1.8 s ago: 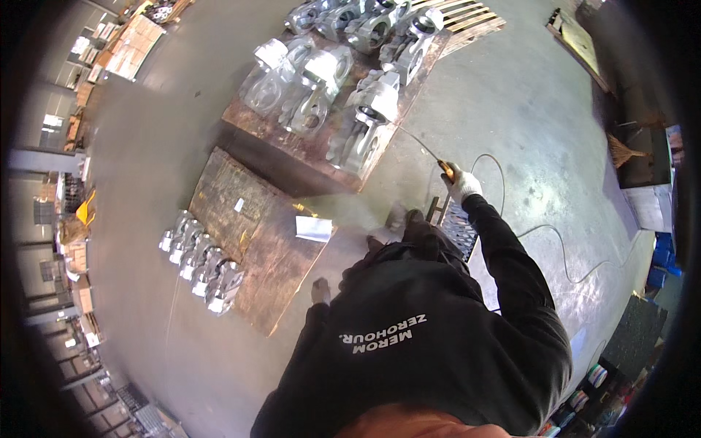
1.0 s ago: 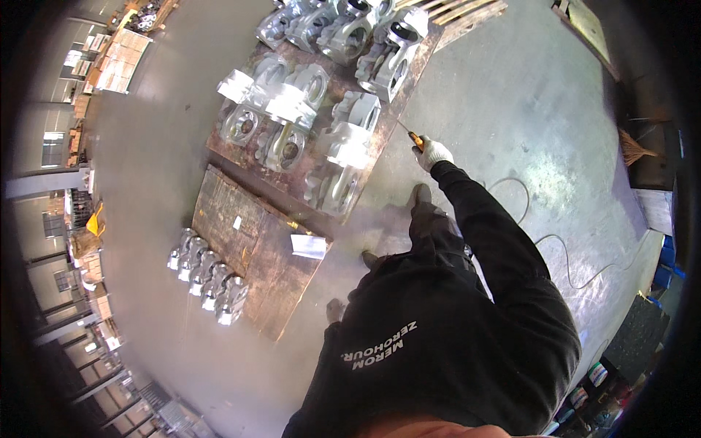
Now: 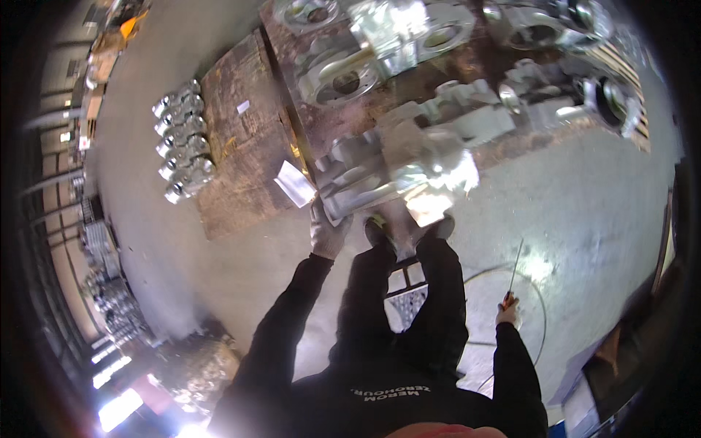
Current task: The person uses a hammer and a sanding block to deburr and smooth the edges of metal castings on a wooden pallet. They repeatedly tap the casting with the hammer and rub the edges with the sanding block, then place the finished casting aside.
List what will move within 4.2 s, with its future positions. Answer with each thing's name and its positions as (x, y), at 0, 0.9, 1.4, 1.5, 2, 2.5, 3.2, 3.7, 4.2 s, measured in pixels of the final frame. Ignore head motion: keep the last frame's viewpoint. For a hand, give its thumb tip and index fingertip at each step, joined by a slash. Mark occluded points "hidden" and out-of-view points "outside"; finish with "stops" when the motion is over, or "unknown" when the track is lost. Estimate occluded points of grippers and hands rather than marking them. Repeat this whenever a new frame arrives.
orange air blow gun: (508, 298) (502, 265) hidden hidden hidden hidden hidden hidden hidden
large silver metal casting: (405, 164) (405, 164) (405, 164) (405, 164) (405, 164) (405, 164) (405, 164) (405, 164) (405, 142)
left hand: (349, 215)/(324, 194) (346, 241)/(320, 234) (367, 324)/(335, 322) (377, 359)/(354, 373) (364, 278)/(332, 270) (362, 230)/(330, 218) (364, 328)/(320, 350) (351, 242)/(299, 235) (350, 180)/(329, 175)
right hand: (499, 305)/(516, 298) (490, 270)/(508, 270) (469, 250)/(474, 248) (469, 249)/(473, 246) (464, 222)/(469, 215) (426, 175)/(431, 166) (480, 251)/(485, 250) (502, 210)/(506, 205) (513, 96)/(525, 91)

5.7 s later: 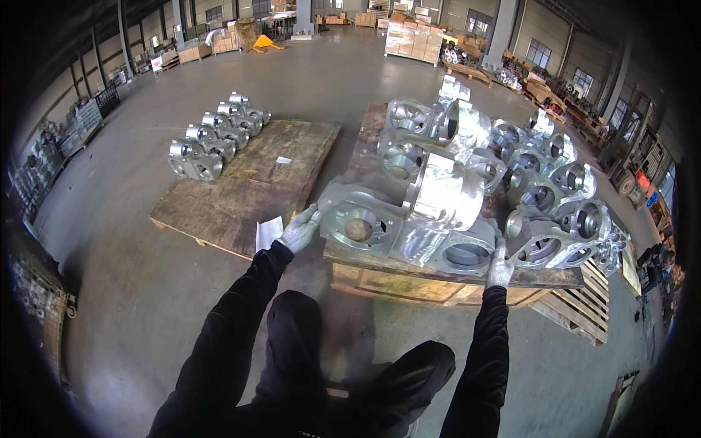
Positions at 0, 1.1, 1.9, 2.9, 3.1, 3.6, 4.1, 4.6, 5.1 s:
large silver metal casting: (416, 219) (430, 217) (430, 218) (430, 224) stops
left hand: (316, 216)/(319, 205) (434, 181)/(430, 141) (433, 157)/(440, 147) (422, 119)/(422, 115) (411, 110)/(411, 109) (411, 112)/(412, 112) (420, 130)/(421, 126) (426, 138)/(430, 136) (432, 142)/(435, 142)
right hand: (501, 237)/(495, 240) (497, 238)/(491, 239) (490, 242)/(490, 242) (439, 282)/(456, 276) (446, 256)/(459, 254) (442, 250)/(443, 246) (435, 255)/(435, 252) (434, 259)/(434, 257) (439, 267)/(442, 265)

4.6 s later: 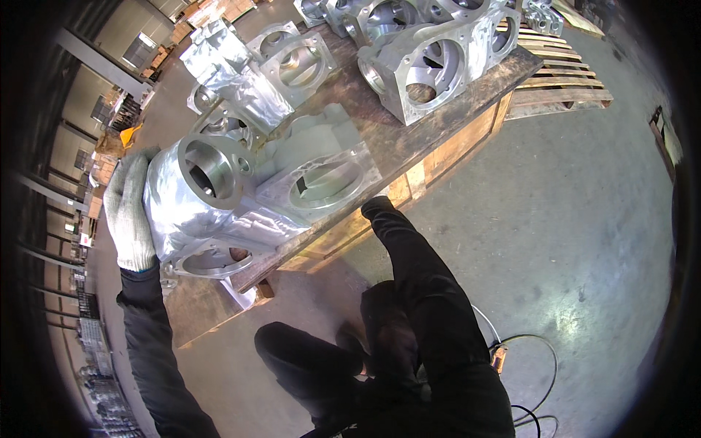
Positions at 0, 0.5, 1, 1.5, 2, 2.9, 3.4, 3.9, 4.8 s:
flat steel blade: hidden hidden hidden (471, 235) (488, 261) (500, 272) stops
green-handled file: hidden hidden hidden (481, 240) (471, 278) stops
short blue and black tool: hidden hidden hidden (491, 266) (481, 283) (489, 287) stops
left hand: (136, 168)/(148, 152) (143, 164)/(155, 150) (145, 159)/(158, 147) (136, 166)/(146, 148) (120, 172)/(123, 153) (100, 163)/(104, 150) (102, 170)/(108, 156) (133, 170)/(137, 154) (101, 169)/(107, 153)
right hand: (353, 177)/(355, 173) (363, 182)/(366, 176) (384, 196)/(387, 185) (475, 273)/(481, 258) (482, 295)/(488, 284) (364, 204)/(365, 179) (352, 181)/(356, 168) (353, 177)/(358, 170) (465, 288)/(472, 272)

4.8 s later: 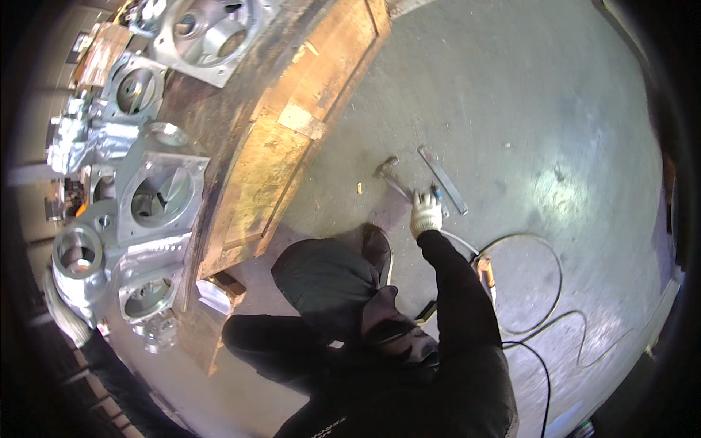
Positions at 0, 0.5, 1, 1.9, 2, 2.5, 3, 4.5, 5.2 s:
green-handled file: (402, 193) (402, 193) (402, 193) (402, 193) (402, 193) (402, 193) (402, 193) (397, 124) (175, 222)
maroon sanding pad: hidden hidden hidden (351, 86) (401, 127) (483, 206) stops
left hand: (50, 282)/(48, 266) (53, 286)/(41, 270) (52, 287)/(44, 272) (50, 289)/(47, 277) (50, 288)/(49, 276) (53, 290)/(53, 272) (56, 295)/(51, 279) (55, 253)/(55, 239) (56, 249)/(57, 234)
right hand: (414, 208)/(415, 188) (292, 132)/(290, 109) (284, 38)/(286, 38) (379, 102)/(383, 96) (426, 142)/(429, 136) (450, 223)/(457, 226) (446, 199)/(458, 190) (402, 162)/(403, 129) (185, 251)/(155, 221)

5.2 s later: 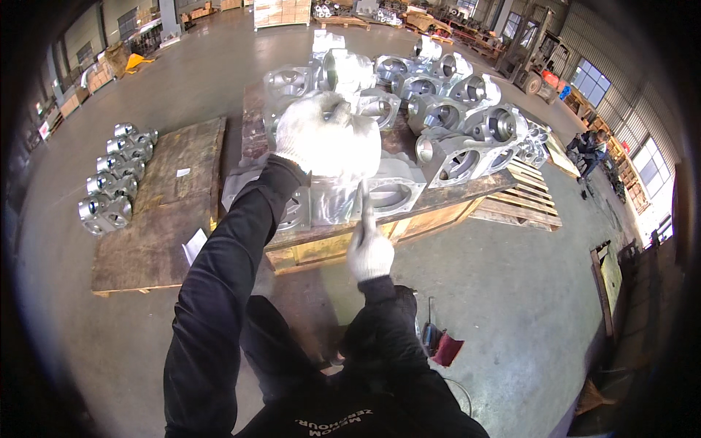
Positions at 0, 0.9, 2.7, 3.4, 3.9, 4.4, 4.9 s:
flat steel blade: (430, 318) (430, 318) (425, 320) (433, 313) (439, 248) (377, 239) (381, 234)
green-handled file: (365, 210) (383, 180) (408, 345) stops
ball-peen hammer: hidden hidden (421, 323) (435, 315) (456, 250) (416, 245) (438, 255)
left hand: (346, 107)/(340, 100) (342, 111)/(337, 101) (280, 91)/(277, 77) (316, 102)/(317, 99) (406, 244)/(397, 229) (381, 229)/(392, 241) (321, 194)/(305, 197)
right hand: (357, 229)/(372, 198) (378, 215)/(390, 188) (428, 333)/(430, 332) (430, 329)/(433, 332) (437, 288)/(448, 274) (398, 285)/(408, 281) (410, 286)/(426, 280)

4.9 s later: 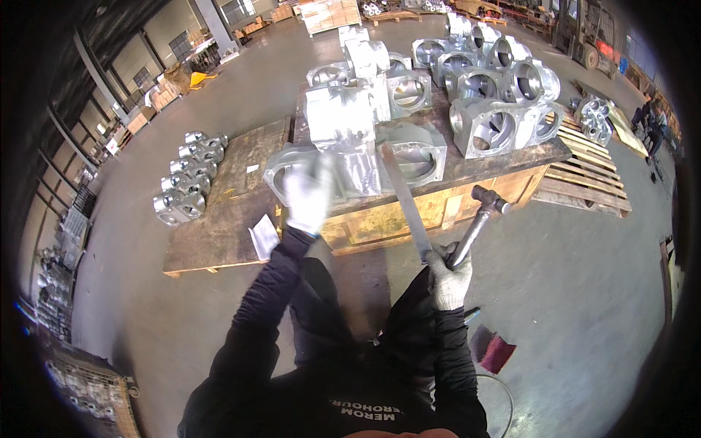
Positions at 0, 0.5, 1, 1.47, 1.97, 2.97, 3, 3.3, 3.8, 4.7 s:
ball-peen hammer: (474, 227) (464, 226) (464, 231) (465, 231) (467, 232) (425, 279) (427, 280) (424, 303) (427, 274) (423, 259)
left hand: (331, 159)/(323, 165) (298, 96)/(304, 85) (289, 123)/(290, 120) (389, 193)/(410, 198) (390, 191)/(404, 196) (399, 177)/(411, 178) (398, 176)/(411, 177) (396, 178)/(409, 182) (398, 175)/(411, 177) (399, 167)/(409, 176)
right hand: (430, 252)/(449, 247) (420, 250)/(437, 248) (416, 254)/(434, 252) (413, 258)/(434, 251) (444, 256)/(441, 255) (409, 278)/(412, 282) (411, 278)/(413, 282) (412, 288)/(415, 285) (416, 275)/(418, 278) (428, 268)/(419, 269)

